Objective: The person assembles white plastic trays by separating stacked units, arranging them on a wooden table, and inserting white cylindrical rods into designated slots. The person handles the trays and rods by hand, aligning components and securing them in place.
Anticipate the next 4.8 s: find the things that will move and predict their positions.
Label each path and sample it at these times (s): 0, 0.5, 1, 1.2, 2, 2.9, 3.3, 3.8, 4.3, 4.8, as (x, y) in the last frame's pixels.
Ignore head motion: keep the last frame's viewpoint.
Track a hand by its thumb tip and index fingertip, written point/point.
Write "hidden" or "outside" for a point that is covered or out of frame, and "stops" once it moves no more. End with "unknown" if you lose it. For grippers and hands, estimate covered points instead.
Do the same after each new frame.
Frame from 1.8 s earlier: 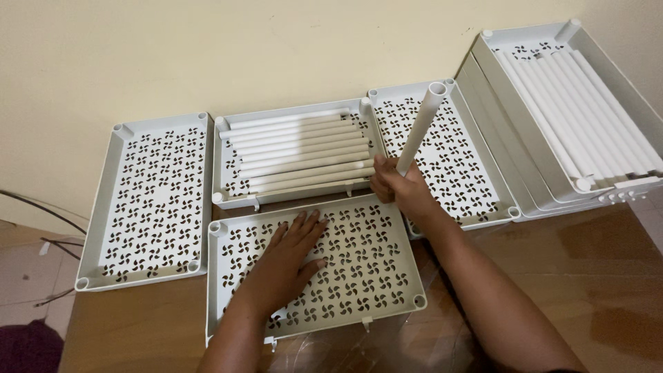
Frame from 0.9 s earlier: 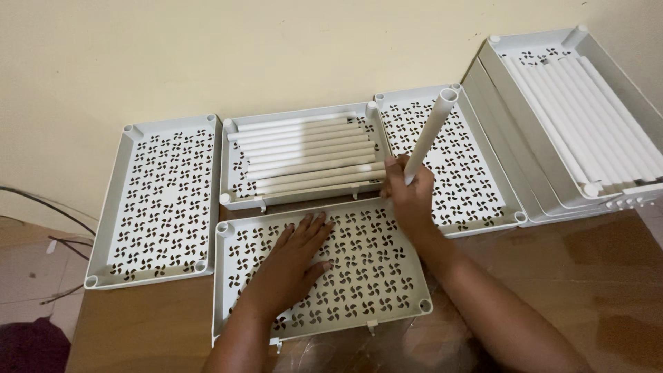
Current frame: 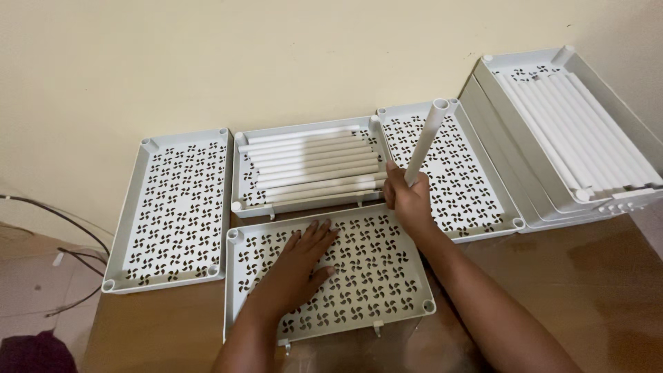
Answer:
right hand: (391, 163)/(398, 196) (391, 164)/(403, 194) (388, 170)/(399, 194) (408, 169)/(392, 194) (351, 194)/(361, 208) (302, 197)/(306, 188) (301, 196)/(307, 186) (301, 195)/(305, 194) stops

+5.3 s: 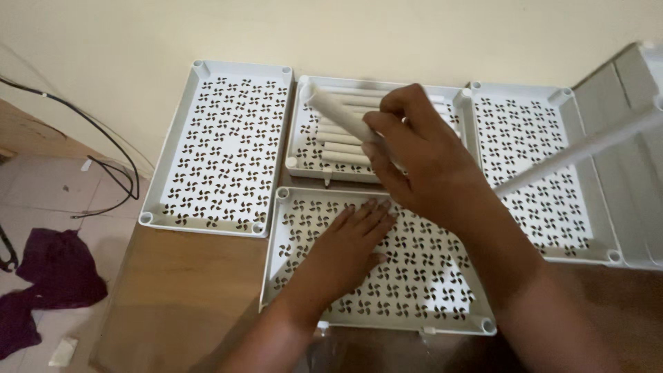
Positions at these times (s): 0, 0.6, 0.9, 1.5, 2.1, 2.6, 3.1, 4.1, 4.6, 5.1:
white perforated plastic tray: (378, 256) (369, 253) (367, 243) (368, 244) (371, 254) (374, 247) stops
white plastic rod: (371, 137) (548, 203) (640, 241) (619, 276) (617, 300) (614, 309) (619, 312) (633, 348) (620, 346) (590, 322)
left hand: (384, 259)/(394, 218) (398, 265)/(387, 228) (399, 283)/(397, 220) (411, 272)/(411, 242) (442, 327)/(469, 296) (437, 324)/(469, 295) (426, 340)/(460, 297) (425, 327)/(450, 297) (428, 329)/(453, 299) (429, 331)/(451, 299)
right hand: (371, 146)/(371, 126) (509, 219)/(497, 204) (561, 236)/(535, 232) (551, 261)/(536, 295) (545, 267)/(534, 307) (546, 270)/(538, 315) (561, 276)/(536, 314) (575, 299)/(539, 329) (562, 299)/(531, 327) (533, 276)/(516, 313)

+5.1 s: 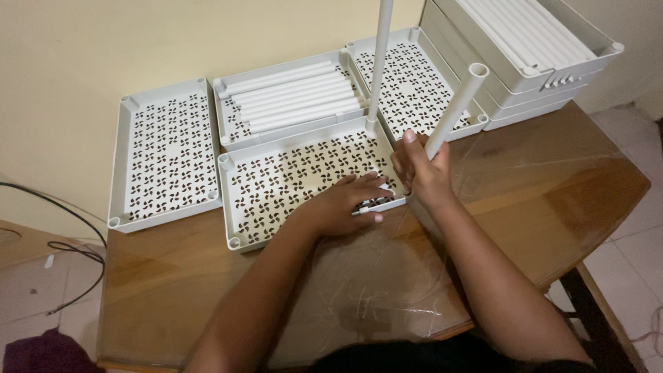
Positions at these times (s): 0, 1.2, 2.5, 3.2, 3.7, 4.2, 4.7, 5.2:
right hand: (407, 131)/(414, 167) (399, 136)/(401, 164) (401, 143)/(409, 167) (403, 142)/(410, 174) (398, 153)/(411, 171) (399, 150)/(404, 172) (405, 148)/(402, 172) (399, 152)/(409, 178)

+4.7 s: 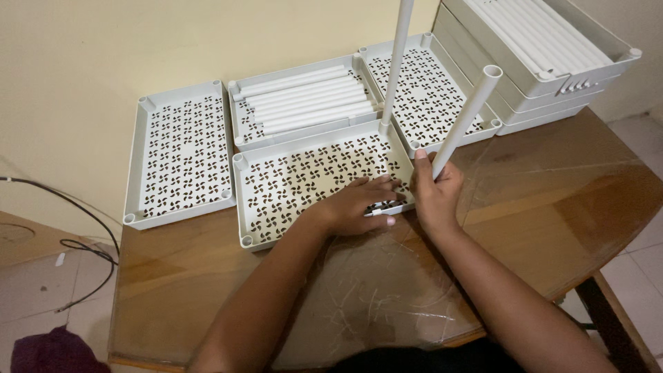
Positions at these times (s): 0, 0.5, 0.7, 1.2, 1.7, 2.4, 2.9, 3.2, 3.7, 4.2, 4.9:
right hand: (420, 152)/(417, 176) (414, 155)/(424, 182) (412, 158)/(428, 180) (411, 159)/(428, 179) (414, 154)/(417, 171) (420, 141)/(418, 168) (415, 146)/(417, 171) (411, 151)/(414, 170) (420, 151)/(418, 166) (419, 144)/(414, 167) (406, 155)/(414, 165)

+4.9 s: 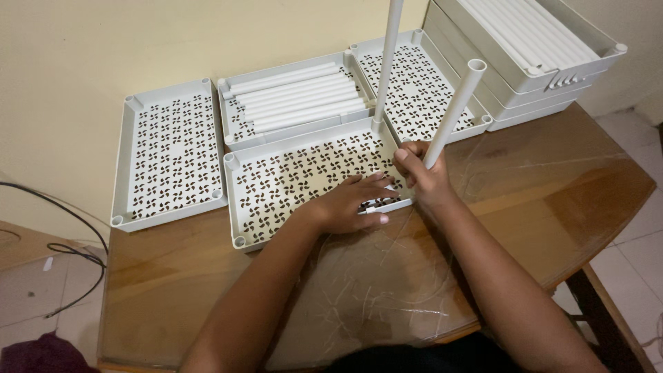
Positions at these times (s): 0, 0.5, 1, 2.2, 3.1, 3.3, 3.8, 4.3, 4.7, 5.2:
right hand: (399, 151)/(407, 162) (412, 145)/(411, 159) (410, 140)/(415, 166) (405, 148)/(402, 166) (394, 152)/(418, 172) (396, 156)/(415, 175) (405, 148)/(406, 167) (409, 149)/(408, 172) (407, 151)/(417, 179) (401, 157)/(421, 177)

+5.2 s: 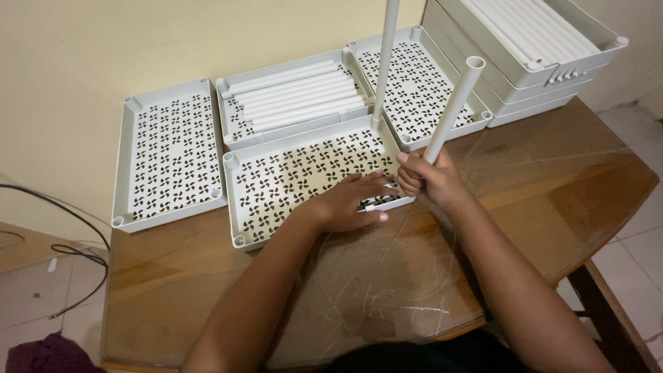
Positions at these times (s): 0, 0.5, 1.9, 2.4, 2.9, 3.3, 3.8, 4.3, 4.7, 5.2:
right hand: (400, 155)/(420, 175) (403, 153)/(420, 174) (402, 153)/(420, 173) (407, 154)/(426, 174) (411, 148)/(424, 176) (414, 153)/(413, 162) (410, 146)/(411, 175) (402, 151)/(414, 175) (405, 150)/(425, 174) (408, 153)/(412, 162)

